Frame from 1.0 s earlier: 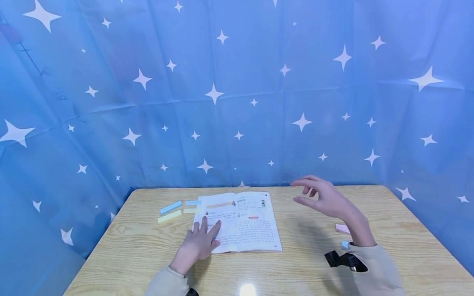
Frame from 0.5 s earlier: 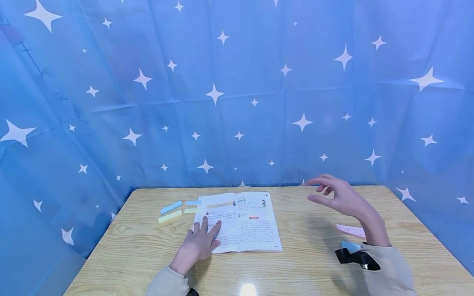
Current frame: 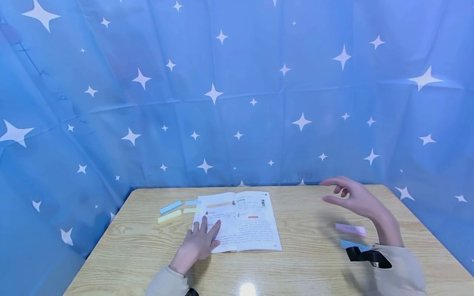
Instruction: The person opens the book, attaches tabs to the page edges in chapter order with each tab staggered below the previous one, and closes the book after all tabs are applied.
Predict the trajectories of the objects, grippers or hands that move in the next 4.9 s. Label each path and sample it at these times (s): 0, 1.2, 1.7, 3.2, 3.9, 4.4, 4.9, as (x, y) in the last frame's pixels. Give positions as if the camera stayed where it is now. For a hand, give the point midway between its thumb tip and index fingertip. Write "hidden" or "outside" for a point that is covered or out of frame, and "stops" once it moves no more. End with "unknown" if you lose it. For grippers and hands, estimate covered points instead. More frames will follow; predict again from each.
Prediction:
pink sticky tab pad: (350, 229) (350, 229) (350, 231) (330, 200) (301, 199) (278, 211) (262, 223)
right hand: (329, 192) (351, 223) (352, 230) (331, 200) (304, 201) (281, 213) (266, 227)

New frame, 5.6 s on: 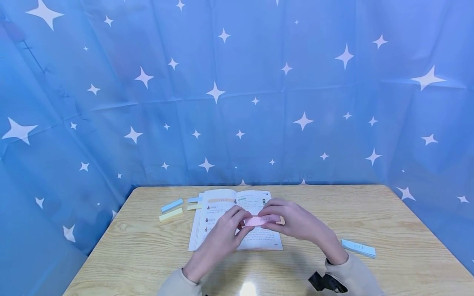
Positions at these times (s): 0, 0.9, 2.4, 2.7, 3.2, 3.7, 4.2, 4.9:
pink sticky tab pad: (260, 220) (227, 208) (179, 217) (175, 220) stops
single pink sticky tab: hidden (273, 210) (273, 210) (273, 210) (274, 209) (280, 204) stops
left hand: (259, 224) (224, 212) (176, 221) (172, 227) (171, 227) (184, 212) (212, 209) (240, 215)
right hand: (267, 223) (276, 212) (277, 212) (277, 212) (278, 211) (282, 206) stops

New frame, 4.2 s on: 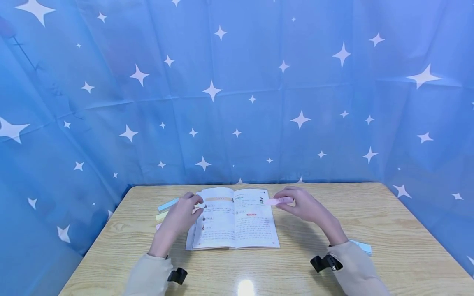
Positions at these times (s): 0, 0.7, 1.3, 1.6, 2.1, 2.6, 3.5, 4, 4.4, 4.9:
single pink sticky tab: (279, 201) (278, 201) (278, 206) (277, 208) (279, 210) (278, 211) (277, 212) (276, 214) hidden hidden
left hand: (209, 208) (238, 214) (254, 220) (259, 222) (266, 222) (272, 220) stops
right hand: (282, 203) (281, 203) (282, 209) (281, 211) (281, 213) (281, 215) (280, 210) (274, 216) (274, 219) (276, 220)

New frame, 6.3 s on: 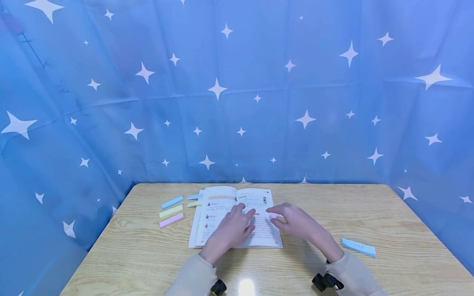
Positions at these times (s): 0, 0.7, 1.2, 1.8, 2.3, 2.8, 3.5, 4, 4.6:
single pink sticky tab: (276, 215) (276, 215) (276, 215) (276, 215) (276, 215) (282, 212) (279, 196) (267, 185) (251, 180)
left hand: (260, 219) (245, 224) (234, 230) (227, 232) (227, 233) (227, 233) (227, 233) (227, 233) (234, 224)
right hand: (275, 216) (270, 229) (271, 239) (274, 239) (272, 235) (275, 234) (270, 220) (265, 212) (258, 213)

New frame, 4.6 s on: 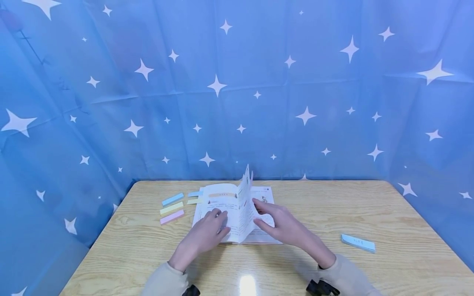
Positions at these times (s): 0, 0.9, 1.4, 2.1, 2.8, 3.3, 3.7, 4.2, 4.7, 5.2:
single pink sticky tab: (251, 177) (239, 176) (228, 176) (201, 189) (193, 207) (191, 212) stops
left hand: (234, 221) (247, 199) (234, 201) (218, 207) (211, 220) (217, 226) (239, 222) stops
right hand: (258, 209) (248, 212) (247, 216) (241, 223) (238, 226) (237, 227) (237, 228) (239, 224) (239, 199) (237, 195)

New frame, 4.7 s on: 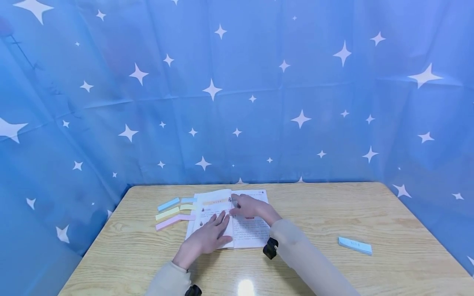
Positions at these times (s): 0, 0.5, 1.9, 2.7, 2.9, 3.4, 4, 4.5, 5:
right hand: (235, 203) (233, 198) (233, 225) (242, 262) (242, 257) (239, 243) (262, 220) (280, 220) (301, 223)

